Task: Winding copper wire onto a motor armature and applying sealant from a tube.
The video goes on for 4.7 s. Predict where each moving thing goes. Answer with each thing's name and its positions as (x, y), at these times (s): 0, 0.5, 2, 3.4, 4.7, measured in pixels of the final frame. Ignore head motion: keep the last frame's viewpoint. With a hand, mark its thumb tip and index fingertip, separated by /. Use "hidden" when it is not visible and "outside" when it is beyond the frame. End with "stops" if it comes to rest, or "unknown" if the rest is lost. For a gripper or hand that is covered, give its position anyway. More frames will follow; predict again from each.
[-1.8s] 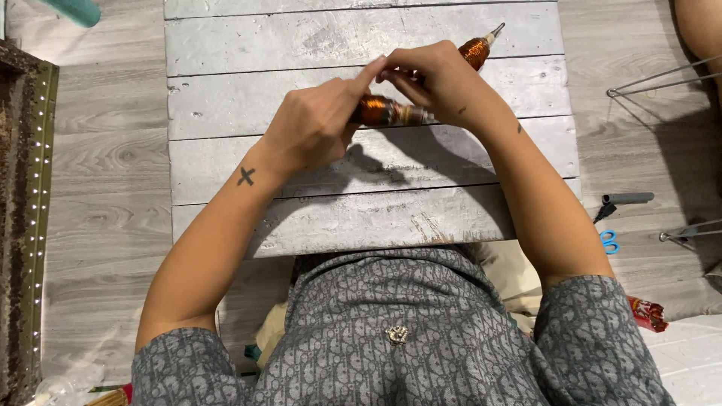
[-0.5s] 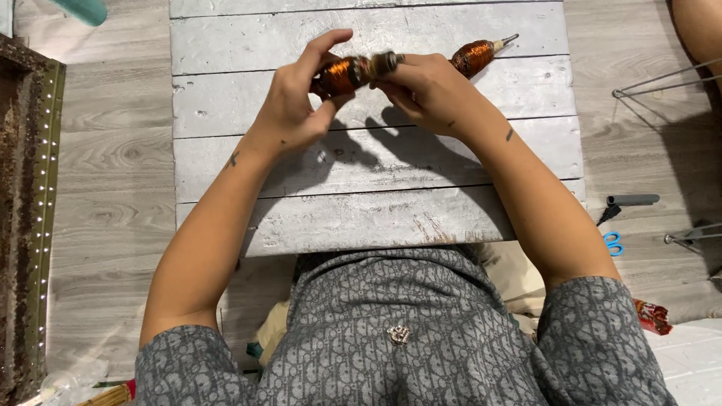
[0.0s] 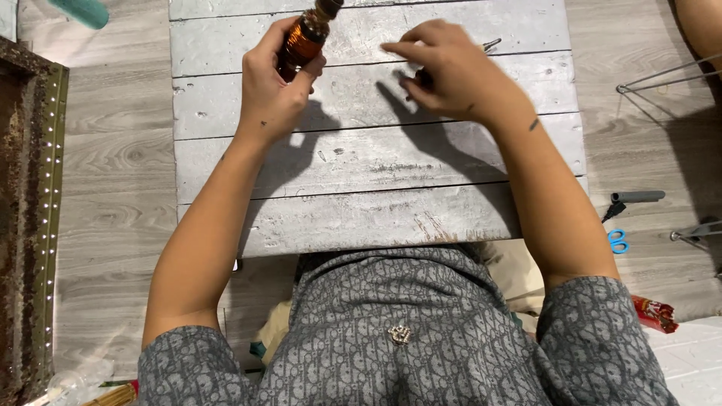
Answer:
copper-wound motor armature: (302, 43) (247, 18) (138, 19) (93, 21) (66, 28)
copper-wound motor armature: (444, 68) (445, 61) (452, 56) (493, 44) (519, 45)
left hand: (321, 62)/(314, 19) (273, 24)/(263, 5) (158, 4)/(157, 7) (114, 15)/(116, 8) (86, 23)/(82, 18)
right hand: (401, 80)/(383, 49) (429, 82)/(428, 50) (443, 78)/(440, 49) (492, 61)/(491, 47) (509, 53)/(514, 51)

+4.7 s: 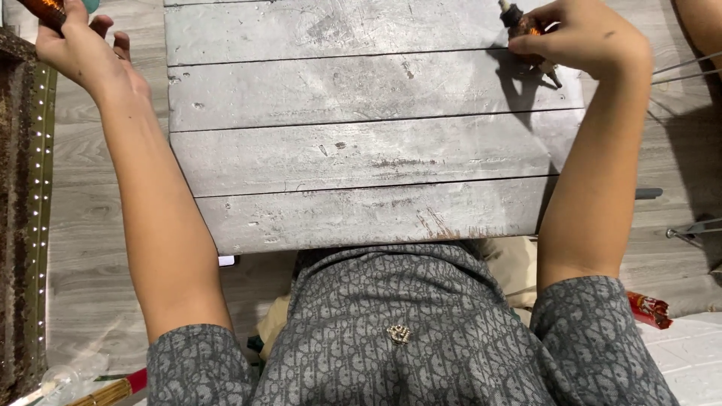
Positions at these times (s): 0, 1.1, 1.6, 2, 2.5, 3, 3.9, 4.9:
copper-wound motor armature: (46, 9) (52, 17) (69, 15) (85, 19) (89, 19) (136, 16) (269, 7) (349, 39)
copper-wound motor armature: (528, 37) (610, 22) (614, 17) (618, 13) (613, 17) (559, 15) (557, 24) (557, 24)
left hand: (68, 4)/outside (72, 18)/(76, 10) (90, 15)/(90, 13) (101, 13)/(89, 3) (102, 7)/(97, 9) outside/(130, 11) (279, 32)/outside (341, 43)/outside
right hand: (516, 45)/(521, 43) (614, 3)/(623, 21) outside outside outside (517, 19)/(546, 30) (314, 52)/(295, 49) (375, 110)/(366, 114)

